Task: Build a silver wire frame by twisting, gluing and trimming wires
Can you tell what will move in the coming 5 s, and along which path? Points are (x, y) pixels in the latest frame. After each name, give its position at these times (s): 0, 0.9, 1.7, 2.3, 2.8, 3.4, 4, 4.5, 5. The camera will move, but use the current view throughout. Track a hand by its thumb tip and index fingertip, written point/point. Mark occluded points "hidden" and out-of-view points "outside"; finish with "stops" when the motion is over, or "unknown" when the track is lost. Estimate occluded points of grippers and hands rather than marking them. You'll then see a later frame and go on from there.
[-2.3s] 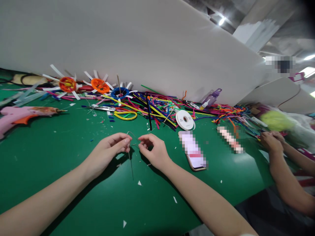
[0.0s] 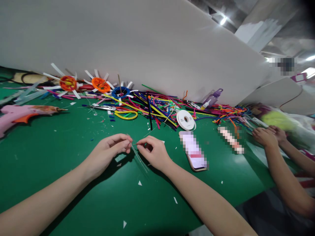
bent silver wire: (134, 148) (136, 149) (136, 148) (134, 144) (134, 148) (130, 143) (132, 152) (132, 152) (136, 145)
bent silver wire: (136, 155) (138, 155) (137, 154) (133, 154) (133, 155) (125, 153) (129, 156) (127, 158) (127, 158)
left hand: (130, 142)/(132, 142) (132, 142)/(133, 142) (133, 139)/(133, 143) (133, 141)/(131, 141) (133, 142)/(132, 139) (129, 139)/(130, 137) (133, 144)/(132, 145) (135, 146)/(136, 149) (136, 144)/(135, 149)
right hand: (139, 147)/(136, 146) (141, 146)/(138, 146) (141, 146)/(139, 145) (141, 145)/(138, 143) (140, 145)/(138, 143) (138, 146)/(136, 145) (138, 148)/(133, 135) (137, 150)/(130, 139) (138, 149)/(135, 136)

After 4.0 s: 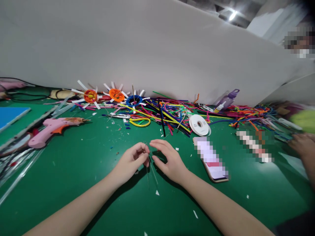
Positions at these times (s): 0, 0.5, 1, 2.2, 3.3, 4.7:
bent silver wire: (150, 161) (150, 162) (153, 154) (173, 134) (174, 137) (174, 137)
bent silver wire: (147, 165) (145, 167) (145, 167) (152, 161) (152, 162) (152, 159)
left hand: (150, 153)/(149, 154) (152, 155)/(152, 158) (153, 153)/(152, 158) (149, 153)/(153, 156) (150, 151)/(156, 155) (151, 154)/(152, 161)
right hand: (155, 157)/(150, 144) (154, 159)/(147, 148) (155, 157)/(151, 145) (165, 145)/(166, 133) (154, 165)/(149, 164) (158, 151)/(154, 159)

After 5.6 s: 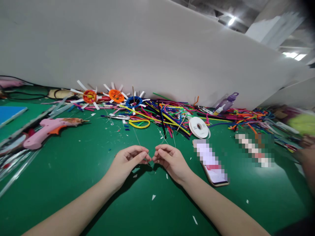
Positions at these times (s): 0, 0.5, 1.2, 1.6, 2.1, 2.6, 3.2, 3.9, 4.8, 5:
left hand: (147, 152)/(147, 152) (144, 148)/(143, 147) (142, 148)/(142, 144) (138, 144)/(137, 143) (138, 144)/(137, 143) (147, 152)/(148, 152) (150, 156)/(151, 158) (149, 160)/(150, 159) (148, 158)/(146, 157) (148, 156)/(146, 156)
right hand: (160, 151)/(157, 149) (164, 146)/(163, 145) (163, 146)/(163, 145) (165, 144)/(165, 145) (165, 144)/(164, 144) (165, 144)/(164, 141) (155, 157)/(154, 154) (158, 157)/(156, 155) (162, 151)/(162, 146) (163, 149)/(162, 147)

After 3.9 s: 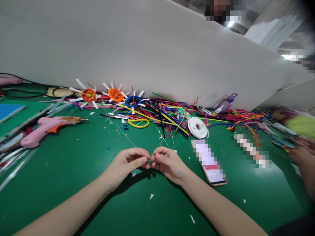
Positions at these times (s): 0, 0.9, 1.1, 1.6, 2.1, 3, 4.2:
bent silver wire: (150, 161) (152, 159) (152, 159) (151, 159) (152, 161) (150, 158) (155, 142)
left hand: (148, 159)/(148, 159) (147, 157)/(145, 156) (146, 155)/(145, 155) (146, 154)/(145, 153) (142, 149)/(145, 150) (139, 146)/(141, 145) (149, 172)/(155, 172)
right hand: (157, 156)/(155, 155) (161, 150)/(161, 145) (162, 148)/(161, 147) (162, 148)/(162, 147) (162, 145)/(160, 147) (161, 149)/(159, 146) (153, 139)/(150, 140)

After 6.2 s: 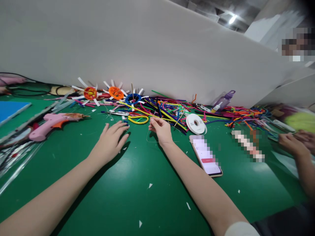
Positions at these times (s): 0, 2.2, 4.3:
pink hot glue gun: (54, 121) (54, 121) (70, 117)
bent silver wire: (148, 138) (143, 143) (138, 142)
right hand: (152, 119)/(151, 118) (143, 124)/(141, 123) (142, 125)/(141, 124)

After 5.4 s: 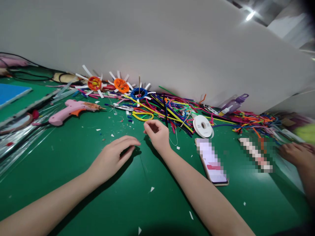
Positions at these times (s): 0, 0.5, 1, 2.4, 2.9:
bent silver wire: (142, 142) (145, 140) (140, 138) (127, 132) (133, 133)
left hand: (135, 149)/(141, 148) (141, 160)/(148, 152) (133, 144)/(137, 146) (123, 130)/(126, 131) (129, 132)/(132, 133)
right hand: (146, 125)/(145, 124) (146, 124)/(146, 125) (146, 123)/(146, 123) (128, 134)/(131, 138) (134, 131)/(135, 136)

